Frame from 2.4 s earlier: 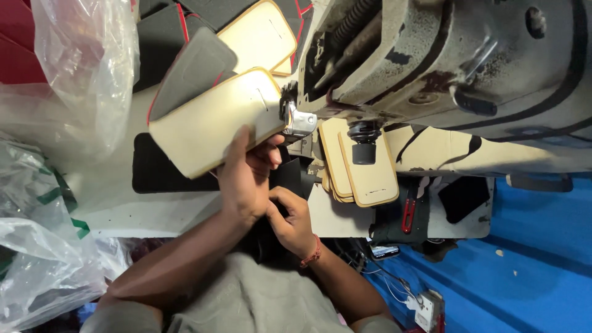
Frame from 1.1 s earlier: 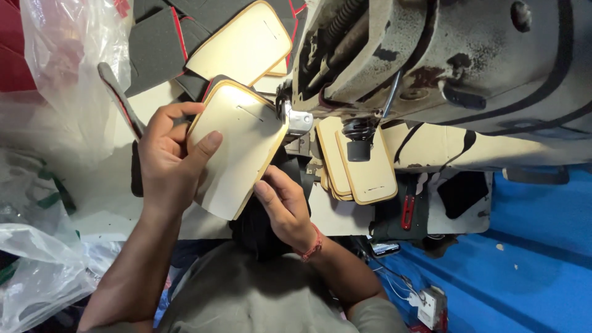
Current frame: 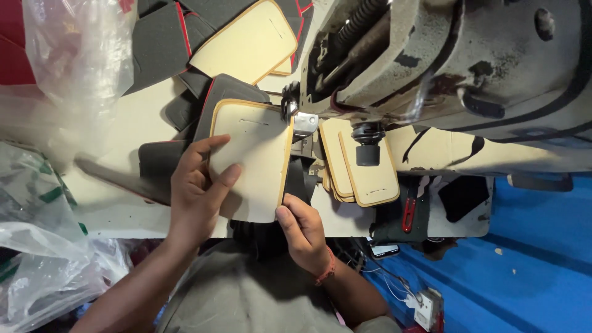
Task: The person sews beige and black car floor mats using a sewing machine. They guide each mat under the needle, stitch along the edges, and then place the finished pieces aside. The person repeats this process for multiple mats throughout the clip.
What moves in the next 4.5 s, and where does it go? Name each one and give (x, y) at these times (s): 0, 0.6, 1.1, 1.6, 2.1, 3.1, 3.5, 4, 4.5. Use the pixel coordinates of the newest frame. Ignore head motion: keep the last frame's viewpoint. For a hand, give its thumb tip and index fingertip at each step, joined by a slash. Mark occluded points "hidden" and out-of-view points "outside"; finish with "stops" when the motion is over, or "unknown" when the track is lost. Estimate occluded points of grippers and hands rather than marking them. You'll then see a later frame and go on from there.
beige and black mat with red trim: (252, 159) (253, 148) (251, 120) (247, 91) (247, 78) (209, 161) (205, 158) (224, 126) (205, 148)
left hand: (238, 170)/(226, 138) (249, 165)/(229, 131) (250, 133)/(226, 100) (244, 97)/(219, 62) (243, 82)/(214, 43) (209, 153)/(209, 165) (212, 145)/(210, 156) (218, 150)/(236, 137) (261, 216)/(256, 184)
right hand: (280, 210)/(267, 206) (292, 195)/(279, 205) (294, 166)/(282, 178) (461, 195)/(472, 189) (468, 184)/(496, 179) (487, 177)/(511, 169) (483, 178)/(515, 173) (286, 211)/(307, 189) (307, 213)/(310, 208)

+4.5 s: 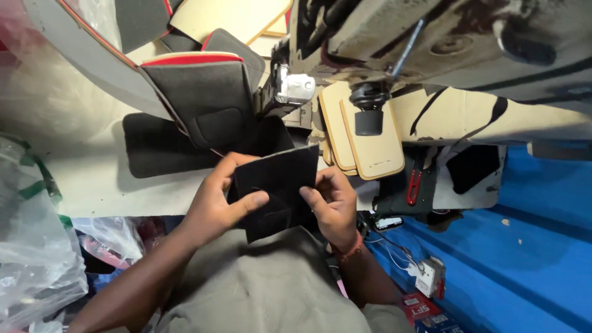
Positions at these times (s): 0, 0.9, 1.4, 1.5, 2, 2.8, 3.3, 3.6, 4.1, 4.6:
beige panel with tan edging: (374, 143) (393, 179) (270, 173) (269, 174) (261, 169) (252, 165) (247, 159) (244, 154) (245, 150) (248, 138)
black fabric panel: (276, 192) (274, 175) hidden hidden hidden hidden hidden hidden hidden hidden
left hand: (261, 191)/(254, 157) (266, 163)/(277, 144) (237, 156)/(260, 144) (248, 163)/(262, 148) (243, 160)/(254, 148) (231, 151)/(241, 137) (228, 135)/(242, 130) (226, 128)/(240, 123) (227, 121)/(241, 117) (228, 110)/(246, 102)
right hand: (309, 187)/(313, 182) (390, 182)/(390, 170) (298, 191)/(306, 178) (298, 192)/(308, 178) (304, 178)/(305, 164) (333, 132)/(331, 119) (287, 153)/(280, 158) (376, 147)/(377, 141) (484, 142)/(524, 139) (288, 185)/(280, 177)

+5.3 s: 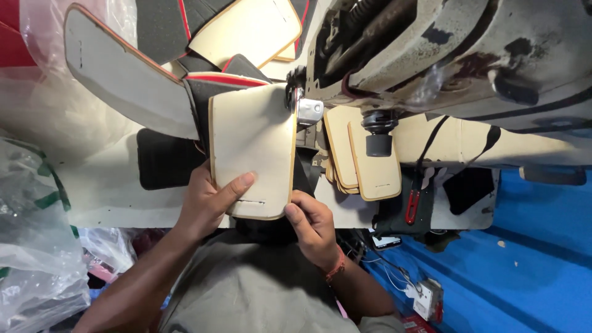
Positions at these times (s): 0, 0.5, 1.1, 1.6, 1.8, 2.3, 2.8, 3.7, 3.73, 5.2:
beige panel with tan edging: (253, 153) (253, 140) (255, 111) (252, 81) (251, 78) (234, 99) (234, 123) (229, 101) (229, 99) (237, 137)
left hand: (249, 178)/(250, 160) (249, 180)/(250, 150) (252, 142)/(261, 117) (249, 104)/(261, 82) (249, 97)/(256, 74) (246, 115)/(243, 107) (257, 149)/(255, 135) (270, 115)/(273, 112) (270, 113)/(274, 110) (220, 142)/(210, 100)
right hand: (289, 206)/(276, 201) (292, 196)/(279, 194) (296, 158)/(282, 163) (293, 141)/(281, 145) (277, 173)/(273, 170) (261, 188)/(262, 182) (261, 190)/(261, 184) (261, 189)/(262, 183) (261, 188)/(262, 183) (268, 197)/(261, 176)

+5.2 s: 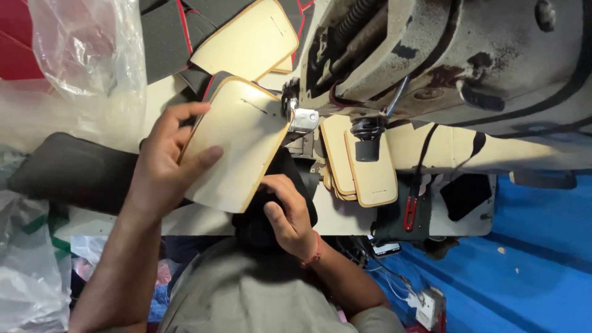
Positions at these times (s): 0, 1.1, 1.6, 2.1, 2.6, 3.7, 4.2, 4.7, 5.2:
beige panel with tan edging: (236, 143) (252, 130) (251, 102) (252, 69) (248, 57) (250, 97) stops
black fabric panel: hidden hidden hidden (278, 190) (278, 190) (272, 197) (261, 191) (271, 201) (274, 196)
beige panel with tan edging: (373, 169) (373, 169) (373, 169) (373, 169) (373, 169) (365, 160) (371, 172) (356, 164) (353, 162)
left hand: (218, 147)/(210, 108) (251, 151)/(226, 116) (255, 119)/(226, 82) (253, 84)/(222, 47) (251, 72)/(221, 36) (257, 192)/(248, 180) (249, 172)/(250, 160) (263, 188)/(266, 176) (267, 184)/(273, 176)
right hand: (266, 201)/(259, 181) (293, 180)/(276, 182) (294, 149)/(280, 157) (499, 179)/(528, 175) (494, 168)/(523, 164) (361, 174)/(403, 154) (403, 188)/(410, 174) (364, 169)/(384, 162) (378, 171)/(388, 165)

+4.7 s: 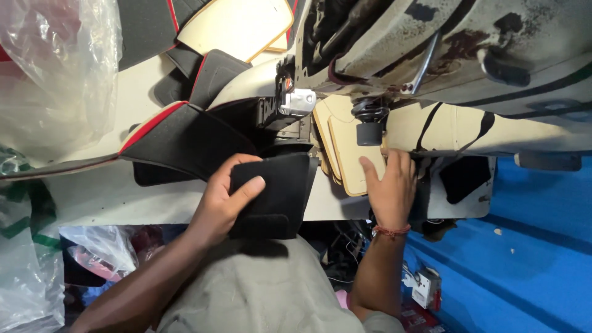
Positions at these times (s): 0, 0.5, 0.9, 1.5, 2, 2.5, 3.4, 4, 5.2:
black fabric panel: (270, 196) (273, 191) (269, 186) (268, 186) (265, 185) (255, 151) hidden hidden hidden
beige panel with tan edging: (358, 155) (355, 153) (354, 151) (354, 150) (355, 152) (279, 185) (260, 188) (246, 173) (242, 156)
left hand: (261, 183)/(264, 170) (265, 179)/(271, 170) (261, 174)/(268, 164) (259, 174)/(266, 164) (256, 173)/(264, 163) (237, 162)/(255, 154) (245, 173)/(254, 159) (240, 152)/(240, 131) (236, 129)/(239, 103)
right hand: (364, 159)/(384, 151) (378, 161)/(389, 155) (347, 168)/(379, 152) (344, 167)/(381, 139) (371, 159)/(383, 156) (310, 199)/(316, 190) (294, 205)/(300, 199) (287, 163)/(280, 165) (474, 158)/(507, 154)

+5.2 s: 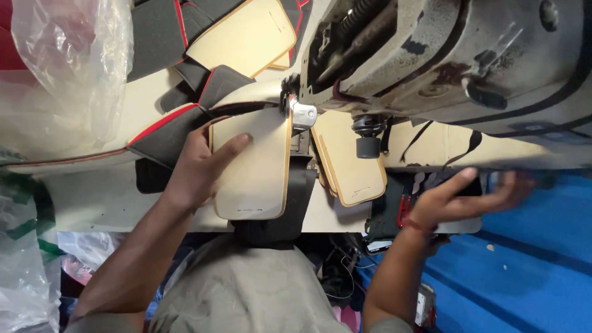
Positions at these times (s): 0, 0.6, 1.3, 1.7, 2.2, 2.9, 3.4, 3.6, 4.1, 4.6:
black fabric panel: hidden hidden hidden hidden hidden hidden (284, 39) (275, 38) (233, 40) (233, 40)
beige panel with tan edging: (251, 164) (251, 159) (248, 157) (250, 143) (250, 117) (247, 80) (236, 68) (227, 67) (209, 104) (215, 112)
left hand: (246, 138)/(248, 113) (245, 166)/(247, 146) (241, 180)/(244, 162) (247, 172)/(248, 152) (248, 158)/(254, 129) (245, 114)/(253, 99) (241, 96)/(244, 86) (237, 95)/(236, 83) (236, 133)/(236, 118) (241, 138)/(247, 133)
right hand: (473, 172)/(505, 170) (282, 198)/(270, 193) (282, 211)/(271, 209) (286, 200)/(272, 200) (289, 175)/(274, 179) (288, 143)/(277, 154) (265, 187)/(255, 191) (264, 191)/(255, 195) stops

